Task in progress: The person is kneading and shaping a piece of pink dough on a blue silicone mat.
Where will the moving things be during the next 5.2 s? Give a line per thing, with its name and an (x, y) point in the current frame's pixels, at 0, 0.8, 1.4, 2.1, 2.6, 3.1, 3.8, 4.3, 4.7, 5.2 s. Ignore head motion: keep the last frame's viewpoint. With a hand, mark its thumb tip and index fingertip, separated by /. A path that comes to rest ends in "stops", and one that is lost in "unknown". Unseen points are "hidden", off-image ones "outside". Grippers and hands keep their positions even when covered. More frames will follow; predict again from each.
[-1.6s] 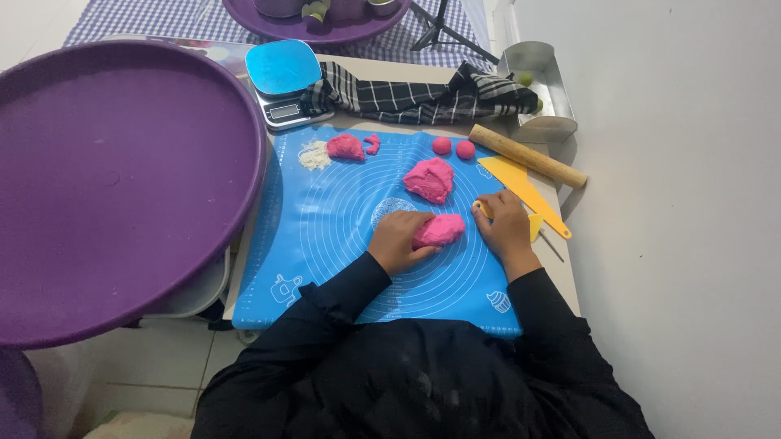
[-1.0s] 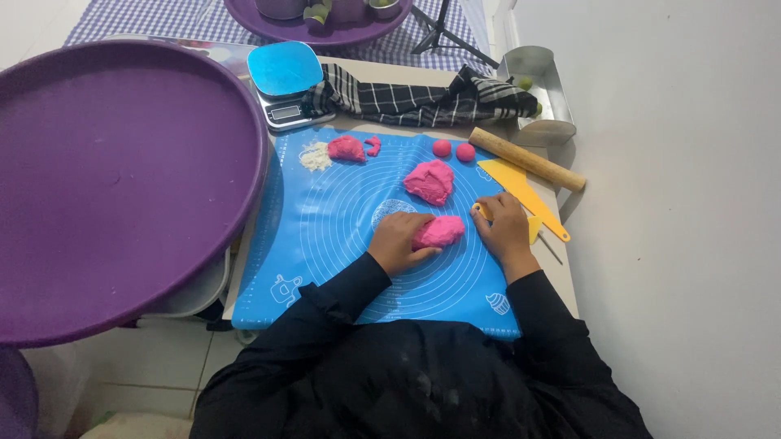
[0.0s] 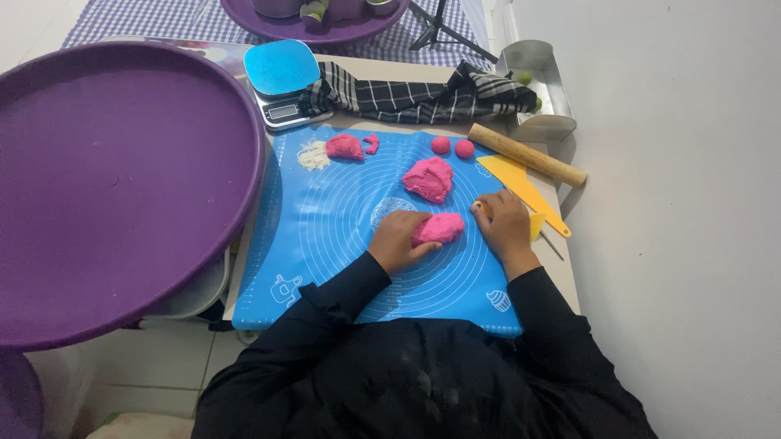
small yellow plastic scraper: (486, 210) (439, 222) stops
pink dough lump: (437, 229) (425, 233) stops
right hand: (472, 206)/(478, 199) (483, 188)/(455, 203) (441, 195)/(428, 218) (459, 188)/(443, 208) (462, 188)/(447, 209) (468, 187)/(451, 206) (475, 187)/(455, 205) stops

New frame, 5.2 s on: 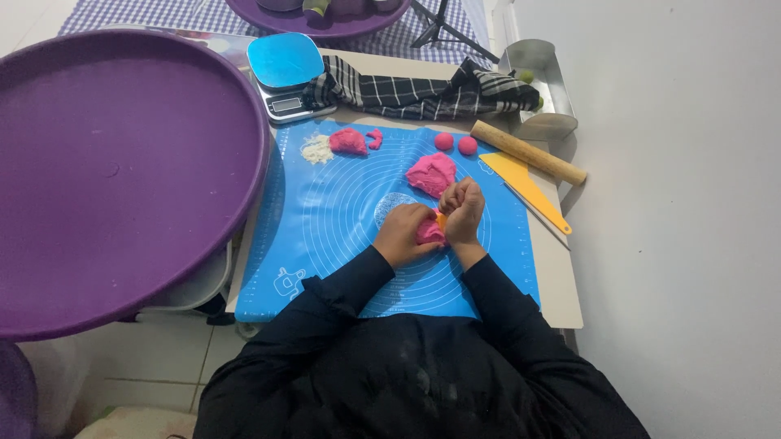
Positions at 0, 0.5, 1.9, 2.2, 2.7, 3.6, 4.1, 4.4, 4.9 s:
small yellow plastic scraper: (442, 219) (441, 220) (443, 218) (444, 219) (444, 220) (462, 217) (440, 229) (437, 229) (448, 211)
left hand: (440, 247)/(436, 218) (442, 246)/(436, 218) (438, 240)/(437, 223) (436, 238)/(437, 220) (441, 240)/(439, 227) (442, 232)/(434, 228) (442, 238)/(435, 225) (437, 229)/(435, 217) (443, 239)/(433, 217)
right hand: (478, 184)/(457, 200) (478, 184)/(457, 201) (480, 177)/(464, 197) (484, 175)/(467, 194) (487, 175)/(468, 193) (519, 192)/(493, 209) (466, 196)/(455, 217) (462, 200)/(452, 222) (496, 173)/(474, 191)

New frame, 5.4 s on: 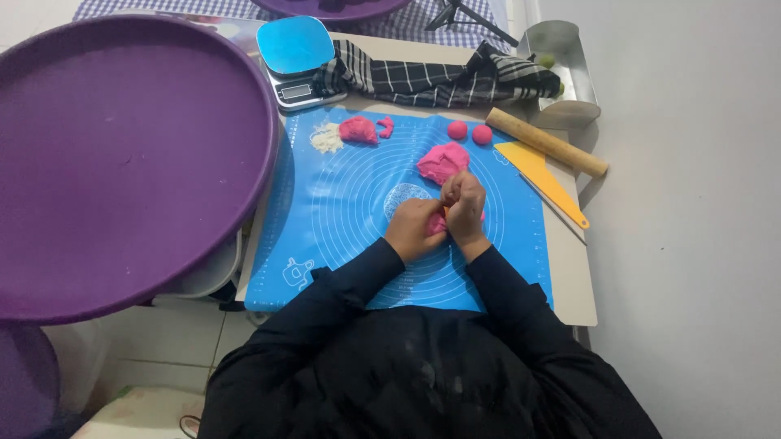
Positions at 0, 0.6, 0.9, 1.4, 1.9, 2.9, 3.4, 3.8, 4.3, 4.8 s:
small yellow plastic scraper: (447, 211) (450, 211) (487, 203) (507, 220) stops
pink dough lump: (437, 223) (403, 205) (403, 203) (406, 211) (429, 224) (448, 249) (439, 239) (417, 223) (424, 227) (439, 218)
left hand: (448, 233)/(443, 214) (407, 192)/(417, 185) (394, 178)/(409, 177) (406, 191)/(421, 180) (456, 224)/(457, 202) (439, 237)/(413, 183) (471, 252)/(457, 211) (427, 223)/(432, 220) (430, 231)/(440, 207) (460, 239)/(453, 195)
right hand: (471, 176)/(456, 197) (494, 167)/(477, 188) (538, 159)/(517, 181) (459, 201)/(464, 175) (453, 251)/(433, 159) (477, 260)/(442, 255) (514, 286)/(422, 227) (542, 378)/(474, 271) (479, 312)/(476, 247) (437, 213)/(434, 198)

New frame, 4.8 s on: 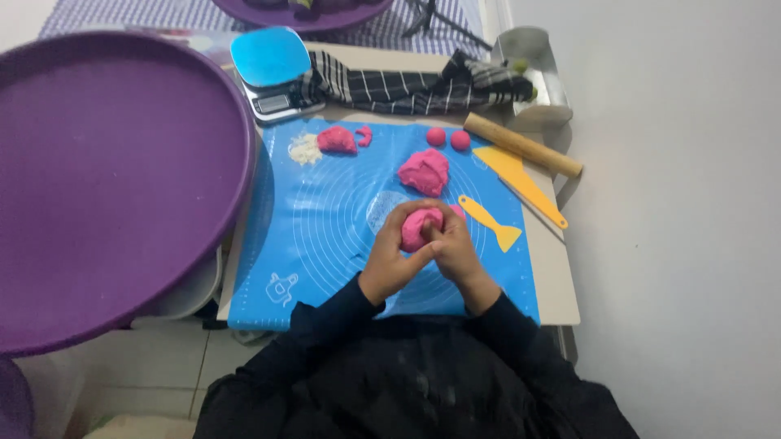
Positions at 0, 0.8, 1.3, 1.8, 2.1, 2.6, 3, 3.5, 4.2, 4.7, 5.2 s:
pink dough lump: (421, 228) (426, 219) (418, 226) (439, 231) (431, 241) (444, 250) (426, 258) (419, 241) (447, 270) (403, 252) (424, 252)
left hand: (442, 249)/(433, 205) (434, 237)/(421, 194) (409, 227)/(422, 203) (425, 257)/(440, 213) (438, 258)/(434, 210) (451, 271)/(458, 228) (458, 275)/(407, 181) (407, 223)/(419, 226) (493, 298)/(477, 220) (438, 248)/(428, 257) (415, 247)/(400, 192)
right hand: (419, 224)/(416, 208) (415, 225)/(426, 191) (438, 227)/(426, 205) (416, 243)/(423, 221) (419, 255)/(422, 223) (462, 225)/(430, 199) (439, 246)/(422, 250) (445, 264)/(428, 237) (495, 263)/(483, 187) (496, 248)/(485, 188) (402, 263)/(403, 220)

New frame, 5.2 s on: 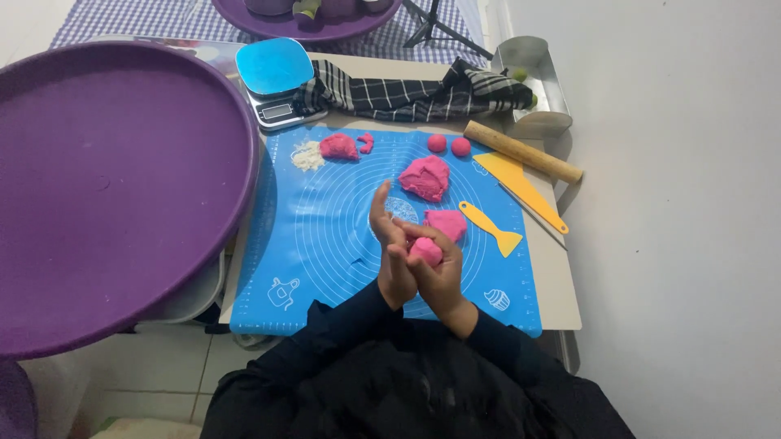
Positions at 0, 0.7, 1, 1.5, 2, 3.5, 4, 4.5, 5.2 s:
small yellow plastic scraper: (489, 228) (489, 228) (489, 228) (489, 228) (489, 228) (482, 224) (446, 218) (488, 198) (428, 228)
pink dough lump: (425, 252) (447, 256) (452, 259) (455, 276) (452, 276) (410, 207) (394, 202) (405, 203) (419, 238)
flat pink dough piece: (445, 224) (445, 224) (445, 224) (445, 224) (445, 224) (445, 224) (425, 232) (471, 207) (475, 212)
left hand: (416, 247)/(402, 193) (463, 287)/(452, 201) (456, 270)/(449, 260) (454, 282)/(442, 275) (452, 287)/(452, 273) (405, 208)/(400, 205) (388, 196)/(389, 199) (415, 220)/(398, 199) (431, 240)/(426, 230)
right hand: (403, 263)/(404, 220) (450, 243)/(442, 250) (436, 249)/(434, 252) (444, 279)/(443, 264) (514, 245)/(476, 271) (478, 231)/(478, 207) (433, 234)/(445, 209) (471, 206)/(482, 191) (483, 199)/(470, 222)

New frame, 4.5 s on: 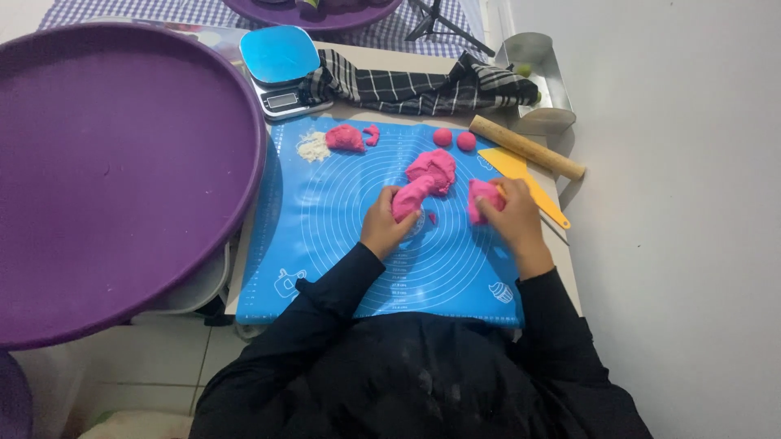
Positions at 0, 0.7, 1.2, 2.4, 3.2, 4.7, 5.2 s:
small yellow plastic scraper: (502, 193) (447, 222) (442, 226) (442, 230) hidden (436, 223) (434, 222)
pink dough lump: (411, 198) (423, 233) (424, 232) (420, 223) (418, 227) (398, 219) (392, 209)
left hand: (421, 215)/(404, 193) (436, 235)/(431, 225) (437, 234)/(427, 230) (430, 229)/(423, 211) (424, 240)/(416, 220) (398, 201)/(410, 211) (408, 208)/(400, 191)
right hand: (476, 202)/(487, 187) (492, 194)/(478, 217) (468, 198)/(458, 223) (478, 187)/(467, 212) (440, 186)/(433, 212) (478, 174)/(462, 201) (477, 174)/(460, 201)

